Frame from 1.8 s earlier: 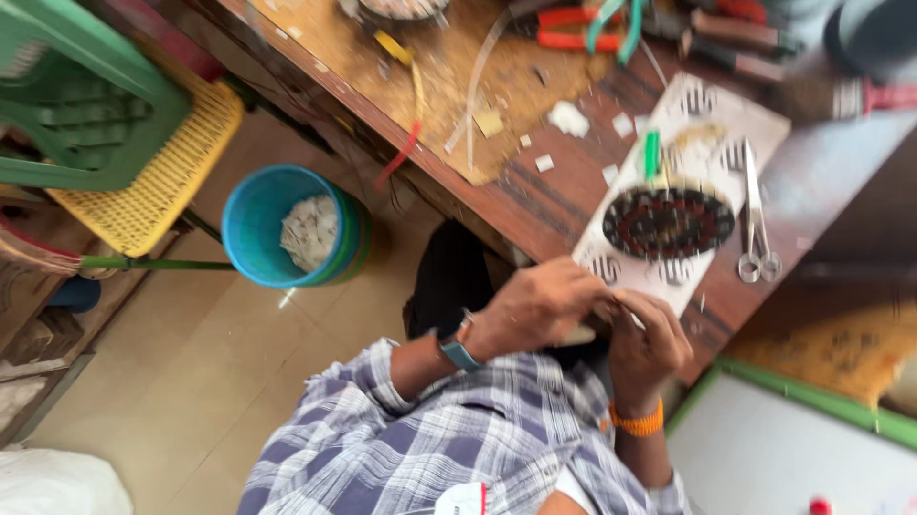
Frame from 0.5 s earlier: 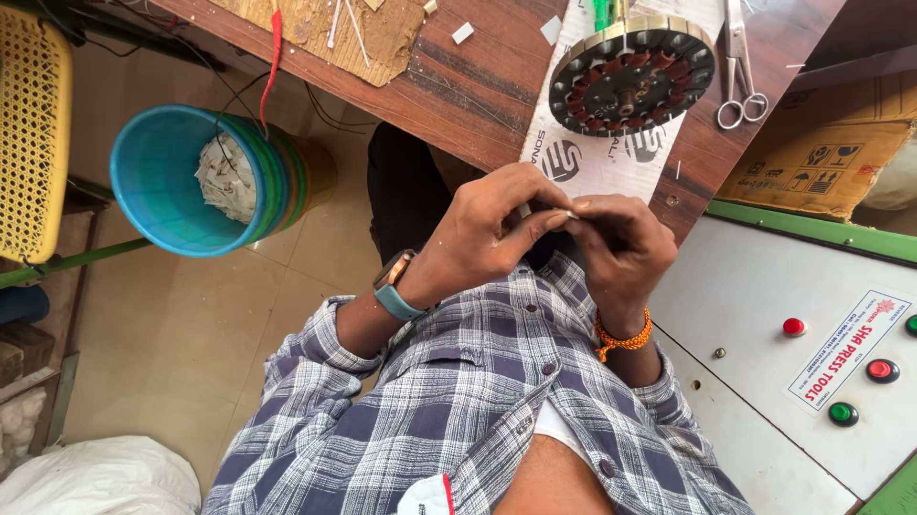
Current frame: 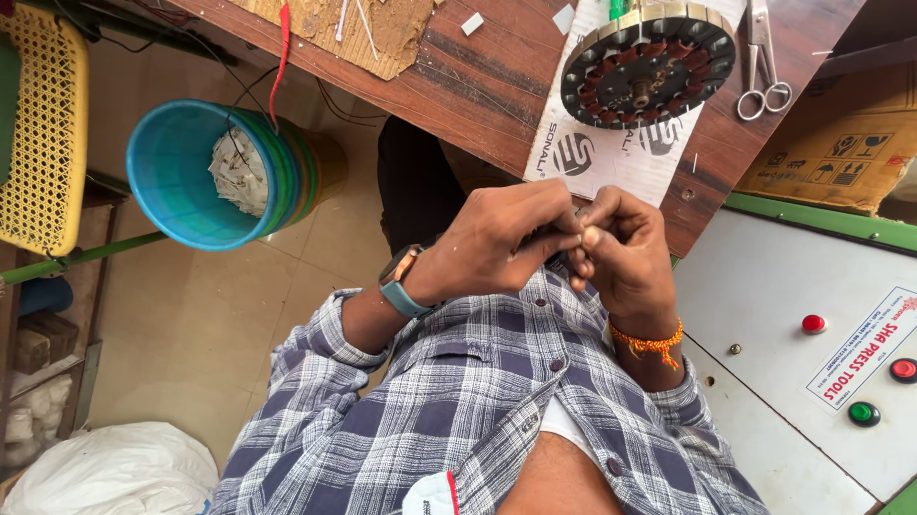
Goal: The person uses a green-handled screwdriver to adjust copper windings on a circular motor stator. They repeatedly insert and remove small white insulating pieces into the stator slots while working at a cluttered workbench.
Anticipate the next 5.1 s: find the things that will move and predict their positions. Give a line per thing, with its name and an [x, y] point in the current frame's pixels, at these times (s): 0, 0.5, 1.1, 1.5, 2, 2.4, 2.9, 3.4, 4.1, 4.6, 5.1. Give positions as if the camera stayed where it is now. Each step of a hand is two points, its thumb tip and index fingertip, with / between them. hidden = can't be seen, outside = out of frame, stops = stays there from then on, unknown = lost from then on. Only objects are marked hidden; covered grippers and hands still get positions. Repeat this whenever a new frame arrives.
circular motor stator with copper windings and shaft: [648, 67] [650, 92] [651, 108] [640, 125] [639, 136] [640, 133] [638, 123] [637, 152] [637, 151] [652, 152] [650, 159]
small white insulating piece: [583, 235] [713, 86] [665, 128] [656, 141] [645, 157] [642, 153] hidden hidden hidden hidden hidden
left hand: [575, 243]/[565, 229] [655, 97]/[663, 18] [652, 120]/[670, 80] [636, 146]/[670, 63] [627, 160]/[641, 99] [626, 155]/[645, 86] [626, 155]/[639, 89] [625, 184]/[643, 117] [630, 176]/[631, 124] [637, 181]/[642, 125] [636, 186]/[654, 137]
right hand: [590, 230]/[587, 227] [725, 76]/[740, 82] [690, 125]/[683, 121] [671, 135]/[683, 137] [666, 153]/[666, 157] [663, 152]/[659, 154] [645, 149]/[643, 146] [623, 167]/[661, 113] [629, 172]/[657, 130] [632, 176]/[673, 137] [656, 178]/[682, 132]

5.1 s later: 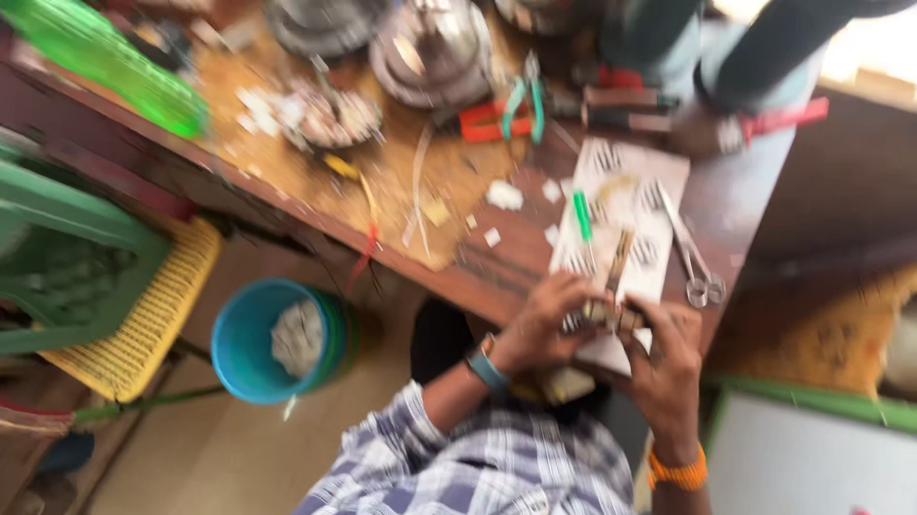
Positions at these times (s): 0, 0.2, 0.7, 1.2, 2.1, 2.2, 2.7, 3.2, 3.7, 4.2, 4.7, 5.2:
circular motor stator with copper windings and shaft: [608, 315] [603, 314] [601, 319] [611, 326] [603, 321] [602, 327] [603, 319] [618, 317] [625, 321] [623, 321] [628, 322] [631, 323]
green-handled screwdriver: [583, 222] [583, 222] [583, 222] [583, 222] [583, 222] [583, 222] [583, 222] [632, 254] [696, 297] [786, 357] [700, 370] [702, 347]
left hand: [605, 335]/[609, 302] [602, 333]/[602, 301] [597, 334]/[602, 305] [602, 360]/[606, 327] [599, 346]/[597, 314] [599, 346]/[594, 309] [598, 336]/[605, 308] [593, 330]/[613, 287] [605, 340]/[617, 302] [602, 341]/[619, 318] [611, 345]/[626, 318] [618, 347]/[643, 317]
right hand: [622, 332]/[633, 301] [618, 337]/[627, 295] [620, 340]/[631, 304] [608, 346]/[636, 325] [615, 336]/[627, 321] [608, 337]/[626, 313] [698, 261]/[661, 256] unknown

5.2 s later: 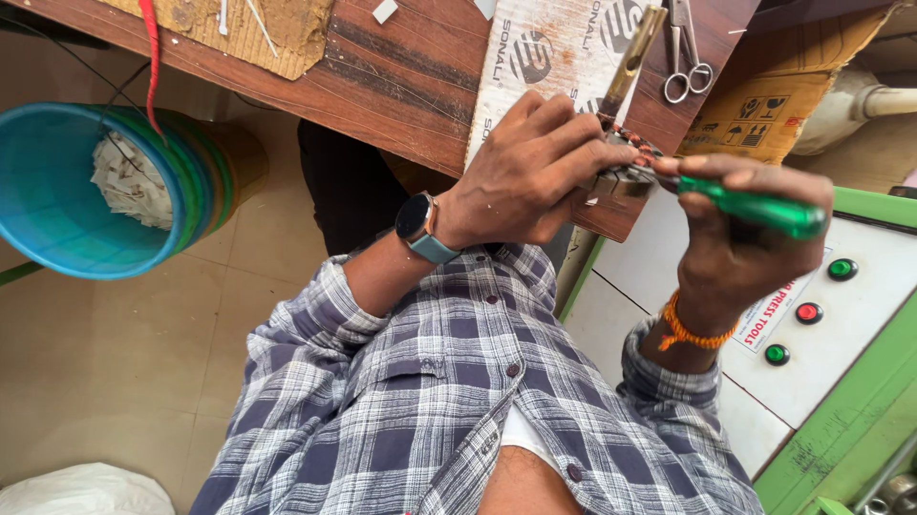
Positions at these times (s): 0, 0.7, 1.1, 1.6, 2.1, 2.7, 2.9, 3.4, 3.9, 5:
circular motor stator with copper windings and shaft: [609, 154] [583, 121] [581, 106] [580, 106] [577, 105] [575, 108] [580, 100] [557, 154] [579, 128] [577, 81]
green-handled screwdriver: [731, 200] [777, 133] [743, 129] [715, 152] [761, 128] [695, 161] [665, 164] [595, 22] outside outside
left hand: [586, 186]/[632, 147] [555, 123]/[580, 84] [547, 110]/[574, 64] [578, 121]/[597, 56] [550, 127]/[569, 62] [565, 121]/[599, 63] [560, 115]/[585, 61] [562, 153]/[573, 110] [544, 127]/[630, 10] [561, 93]/outside
right hand: [686, 185]/[741, 186] [782, 134]/[811, 99] [709, 114]/[748, 90] [667, 133]/[705, 102] [713, 125]/[752, 88] [638, 129]/[677, 108] [613, 118]/[647, 104] [611, 24]/[617, 1] [605, 141]/[606, 78] [598, 104]/[602, 64]

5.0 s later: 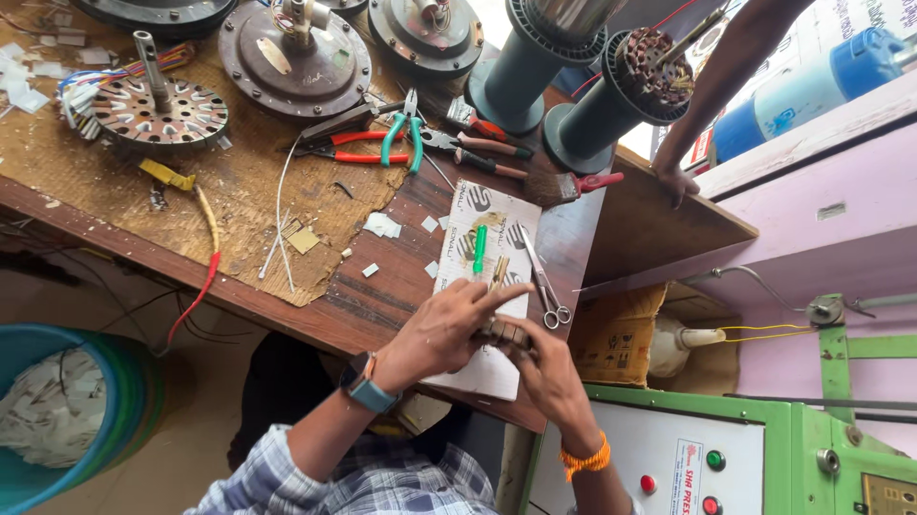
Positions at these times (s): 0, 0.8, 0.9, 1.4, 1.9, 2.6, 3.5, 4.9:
circular motor stator with copper windings and shaft: [502, 333] [465, 335] stops
steel scissors: [542, 279] [541, 298] [538, 294] [528, 308] [542, 321] [627, 373] [629, 380] [444, 388]
small white insulating piece: hidden hidden hidden hidden [386, 300] [386, 300] [389, 368] [421, 364]
left hand: [482, 337]/[524, 277] [497, 311]/[497, 268] [479, 287]/[474, 253] [380, 324]/[392, 281] [365, 392]/[371, 351] [372, 384]/[381, 371] [382, 381]/[386, 341] [418, 353]/[421, 339]
right hand: [502, 344]/[501, 321] [547, 335]/[557, 326] [549, 335]/[556, 328] [541, 340]/[553, 320] [552, 363]/[562, 338] [619, 377]/[626, 366] [622, 385]/[628, 376] [439, 468]/[422, 416]

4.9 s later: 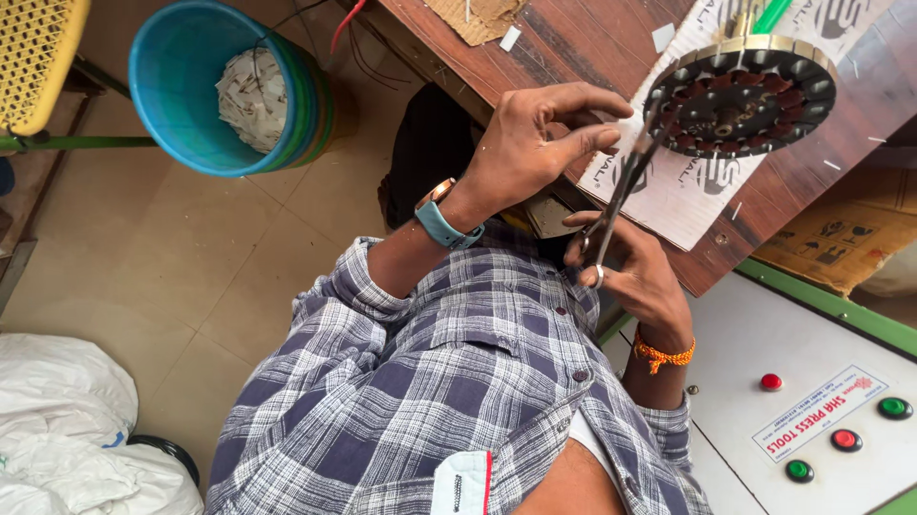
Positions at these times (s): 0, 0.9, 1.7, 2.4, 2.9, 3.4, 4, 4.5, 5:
steel scissors: [622, 193] [614, 197] [665, 179] [622, 192] [615, 192] [790, 189] [789, 152] stops
small white insulating piece: [628, 132] [622, 136] [612, 105] [631, 138] [618, 147] [569, 145] [630, 228] [687, 239] [737, 249]
left hand: [610, 133]/[619, 117] [619, 136]/[617, 135] [611, 116]/[618, 88] [632, 134]/[629, 126] [629, 128]/[629, 124] [565, 146]/[574, 137] [603, 209]/[611, 198] [747, 247]/[738, 236] [705, 228]/[698, 229]
right hand: [575, 279]/[572, 222] [573, 289]/[564, 228] [593, 271]/[589, 214] [576, 291]/[567, 232] [570, 272]/[572, 245] [770, 207]/[796, 191] [610, 213]/[622, 184] [714, 234]/[731, 232] [703, 236]/[718, 232]

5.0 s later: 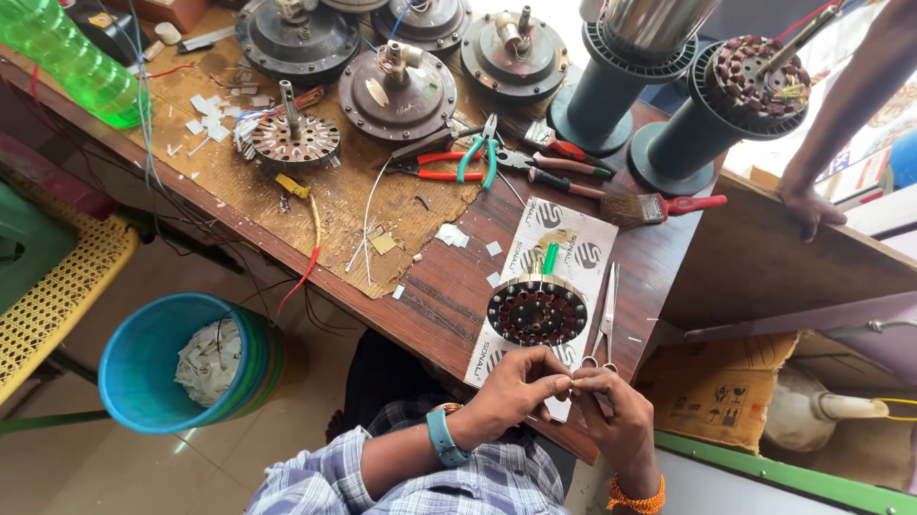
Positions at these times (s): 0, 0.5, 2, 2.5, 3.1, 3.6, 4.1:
small white insulating piece: [569, 386] [569, 381] [553, 365] [561, 371] [537, 363] [547, 381] [552, 370]
left hand: [569, 379]/[569, 382] [560, 382]/[563, 380] [552, 369]/[546, 365] [552, 383]/[554, 368] [526, 370]/[531, 363] [542, 384]/[543, 379] [551, 371]/[543, 371]
right hand: [577, 387]/[583, 382] [571, 381]/[578, 380] [563, 362]/[562, 361] [579, 366]/[578, 359] [543, 369]/[549, 364] [549, 389]/[552, 380] [555, 377]/[560, 366]

